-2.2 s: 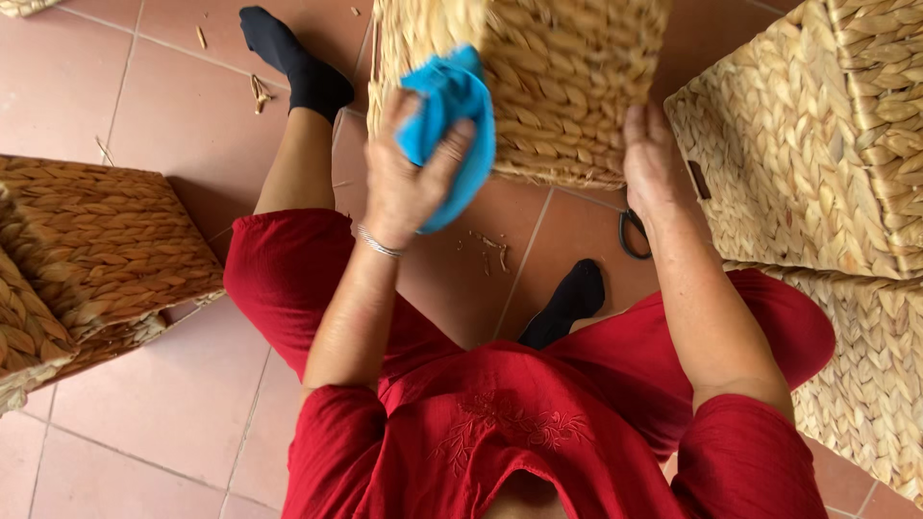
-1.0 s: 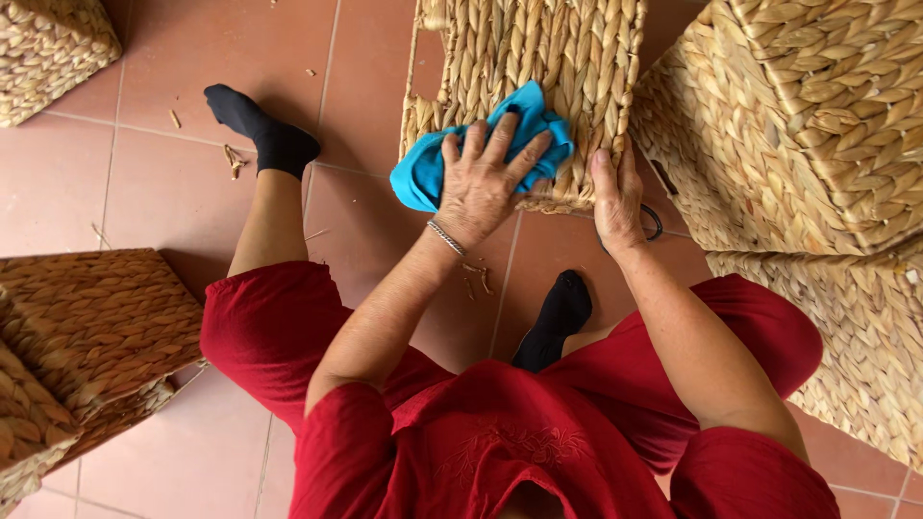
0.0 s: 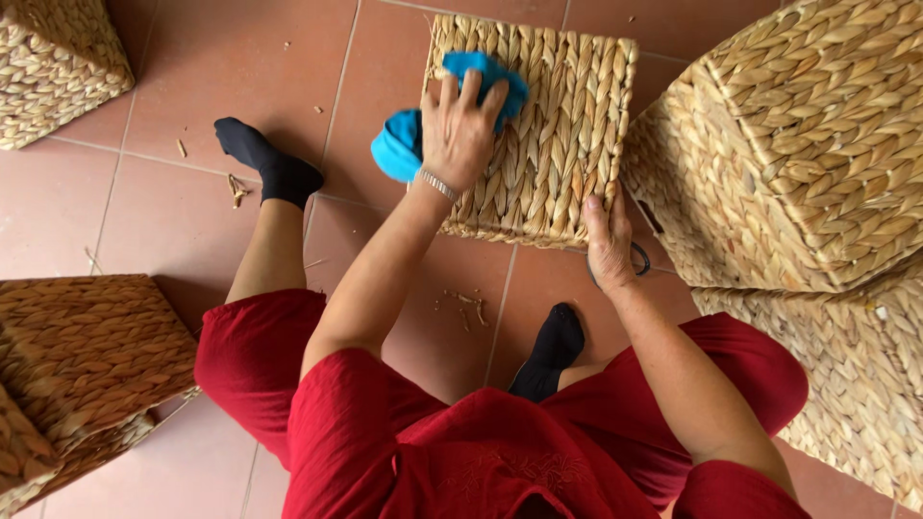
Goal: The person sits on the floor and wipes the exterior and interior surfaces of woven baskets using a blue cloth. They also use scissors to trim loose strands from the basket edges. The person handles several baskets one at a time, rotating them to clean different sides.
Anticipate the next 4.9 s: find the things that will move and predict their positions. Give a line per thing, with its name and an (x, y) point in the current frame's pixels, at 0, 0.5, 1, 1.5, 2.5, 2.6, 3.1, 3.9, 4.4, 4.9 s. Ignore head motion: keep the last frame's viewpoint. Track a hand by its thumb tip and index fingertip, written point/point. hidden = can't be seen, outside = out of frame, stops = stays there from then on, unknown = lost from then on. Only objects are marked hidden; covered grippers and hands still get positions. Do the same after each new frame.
blue cloth: (450, 108) (451, 166) (397, 201) (388, 246) (396, 293) (412, 293) (482, 305) (454, 318) (390, 333) (402, 317)
woven basket: (528, 130) (526, 124) (523, 131) (513, 132) (494, 130) (500, 132) (492, 140) (517, 169) (480, 187) (476, 173)
left hand: (477, 117)/(504, 78) (480, 176)/(504, 154) (419, 206)/(407, 175) (424, 266)/(432, 232) (415, 278)/(407, 228) (429, 271)/(425, 224) (512, 271)/(502, 255) (465, 277)/(444, 254) (396, 298)/(390, 261) (409, 283)/(394, 242)
right hand: (592, 197)/(603, 171) (593, 189)/(608, 161) (587, 194)/(600, 167) (584, 202)/(601, 172) (597, 182)/(612, 148) (606, 175)/(618, 142) (602, 168)/(628, 133) (585, 193)/(579, 137) (607, 203)/(616, 146) (569, 185)/(587, 149)

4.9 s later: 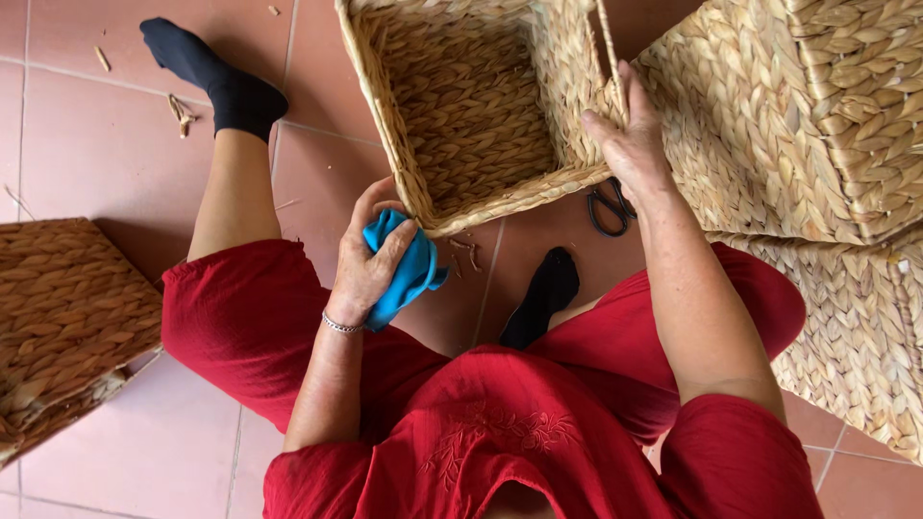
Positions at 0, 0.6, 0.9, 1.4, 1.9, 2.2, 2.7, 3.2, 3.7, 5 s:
blue cloth: (404, 267) (392, 277) (449, 220) (653, 163) (705, 148) (723, 215) outside outside outside (627, 96)
woven basket: (483, 101) (448, 23) outside outside outside outside outside outside outside hidden
left hand: (411, 229)/(391, 182) (385, 236)/(377, 183) (472, 185)/(462, 90) (716, 138)/(761, 91) outside (871, 262)/(922, 89) outside outside outside (657, 39)/outside
right hand: (583, 118)/(605, 75) (616, 92)/(629, 46) (819, 139)/(911, 87) (915, 272)/outside (783, 299)/(832, 287) outside outside outside outside outside

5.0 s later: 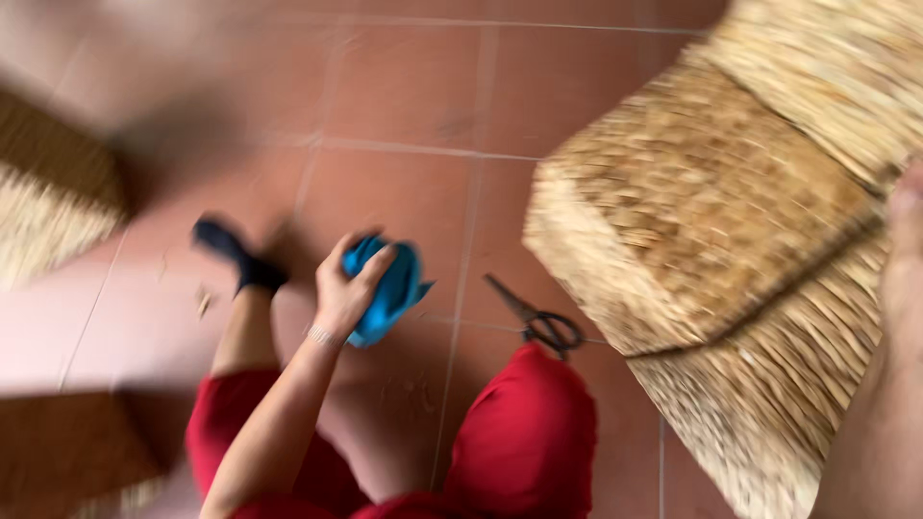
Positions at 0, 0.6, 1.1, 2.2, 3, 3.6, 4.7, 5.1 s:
blue cloth: (384, 285) (285, 357) (332, 317) (439, 281) (399, 225) (423, 331) (316, 259) (319, 398)
woven basket: hidden outside hidden (339, 307) (367, 298) (371, 301) (361, 302) (332, 309)
left hand: (387, 254)/(378, 234) (243, 347)/(208, 310) unknown
right hand: (843, 218)/(838, 204) (290, 366)/(284, 295) (325, 334)/(316, 285) (435, 293)/(433, 241) (398, 229)/(380, 195) (421, 344)/(408, 308) (314, 279)/(294, 255) (323, 413)/(298, 384)

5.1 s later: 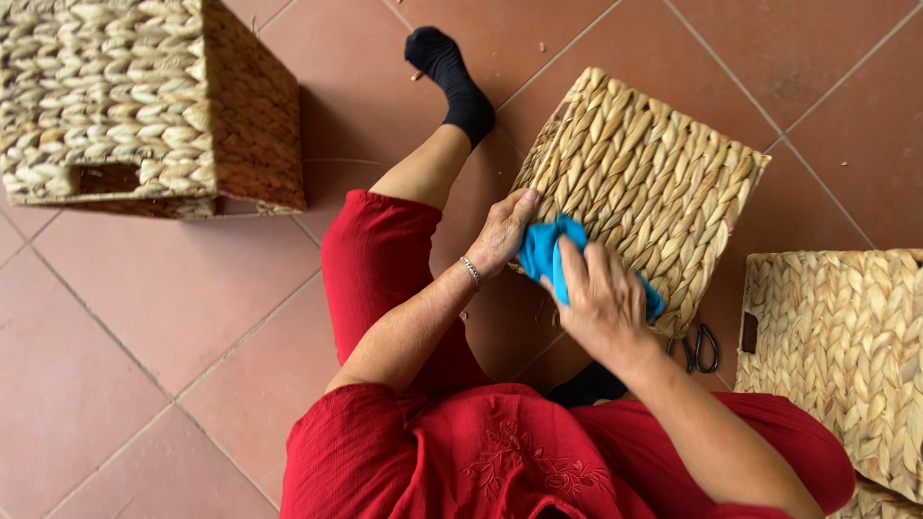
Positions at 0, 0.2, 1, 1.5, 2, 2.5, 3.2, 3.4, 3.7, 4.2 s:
blue cloth: (570, 262) (591, 223) (585, 287) (720, 188) (667, 311) (721, 301) (771, 295) (746, 332) (738, 384) (646, 271)
woven basket: (642, 195) (639, 195) (639, 195) (634, 192) (638, 200) (633, 198) (669, 186) (652, 198) (653, 197) (638, 207)
left hand: (532, 193)/(545, 198) (524, 190)/(547, 206) (544, 186)/(559, 189) (539, 187)/(546, 190) (544, 187)/(549, 194) (592, 114)/(588, 124) (575, 233)/(579, 211) (570, 190)/(574, 189) (559, 204)/(567, 203) (548, 214)/(553, 225)
right hand: (553, 273)/(567, 236) (575, 228)/(591, 200) (576, 304)/(583, 266) (692, 199)/(733, 169) (643, 320)/(672, 290) (734, 273)/(733, 265) (777, 279)/(791, 265) (744, 313)/(763, 301) (740, 371)/(745, 340) (623, 282)/(652, 252)

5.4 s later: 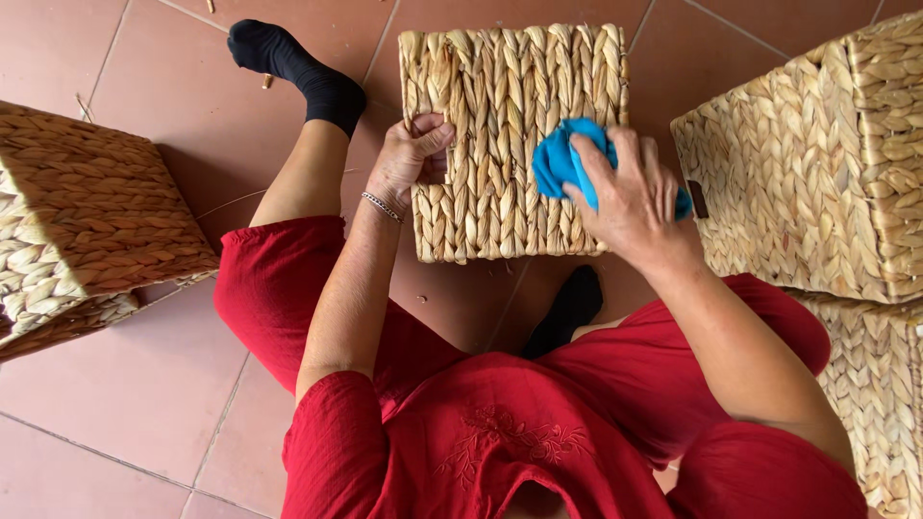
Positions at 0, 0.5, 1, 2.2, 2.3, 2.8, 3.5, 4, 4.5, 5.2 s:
blue cloth: (584, 163) (610, 157) (540, 181) (462, 244) (461, 241) (583, 207) (578, 205) (577, 206) (518, 260) (579, 165)
woven basket: (515, 141) (511, 140) (520, 136) (506, 135) (508, 133) (511, 142) (510, 140) (510, 140) (511, 149) (492, 149)
left hand: (452, 123)/(447, 131) (404, 92)/(437, 100) (400, 91)/(446, 88) (384, 94)/(436, 93) (386, 94)/(435, 94) (442, 130)/(412, 108) (485, 173)/(477, 166) (478, 163)/(476, 154) (421, 155)/(445, 162) (422, 165)/(435, 156)
right hand: (572, 179)/(581, 132) (598, 169)/(605, 140) (541, 209)/(550, 167) (463, 257)/(450, 231) (463, 243)/(442, 223) (569, 221)/(582, 180) (563, 224)/(578, 182) (566, 222)/(583, 184) (514, 271)/(513, 242) (579, 185)/(577, 134)

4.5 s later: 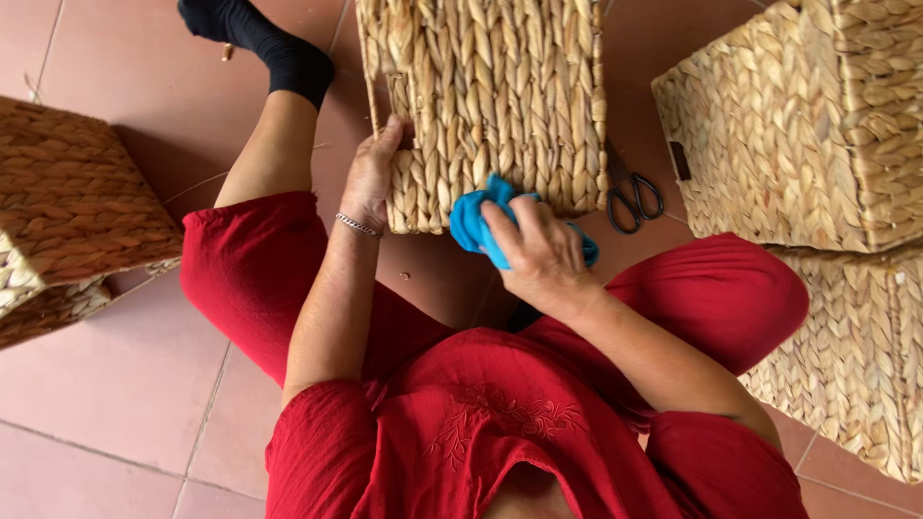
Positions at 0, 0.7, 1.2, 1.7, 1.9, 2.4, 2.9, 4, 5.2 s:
blue cloth: (502, 223) (537, 122) (523, 74) (572, 123) (560, 113) (600, 148) (620, 95) (555, 14) (550, 49)
woven basket: (487, 108) (468, 109) (448, 111) (441, 123) (461, 132) (479, 42) (480, 52) (463, 63) (491, 78)
left hand: (394, 121)/(420, 128) (395, 132)/(408, 122) (365, 130)/(377, 120) (331, 22)/(358, 36) (340, 33)/(362, 33) (365, 111)/(390, 110) (426, 167)/(438, 161) (390, 131)/(407, 121) (381, 141)/(391, 143)
right hand: (499, 235)/(495, 205) (561, 141)/(555, 85) (564, 79)/(559, 69) (598, 117)/(613, 100) (586, 78)/(591, 56) (612, 121)/(612, 97) (632, 89)/(659, 46) (539, 15)/outside (683, 89)/(676, 77)

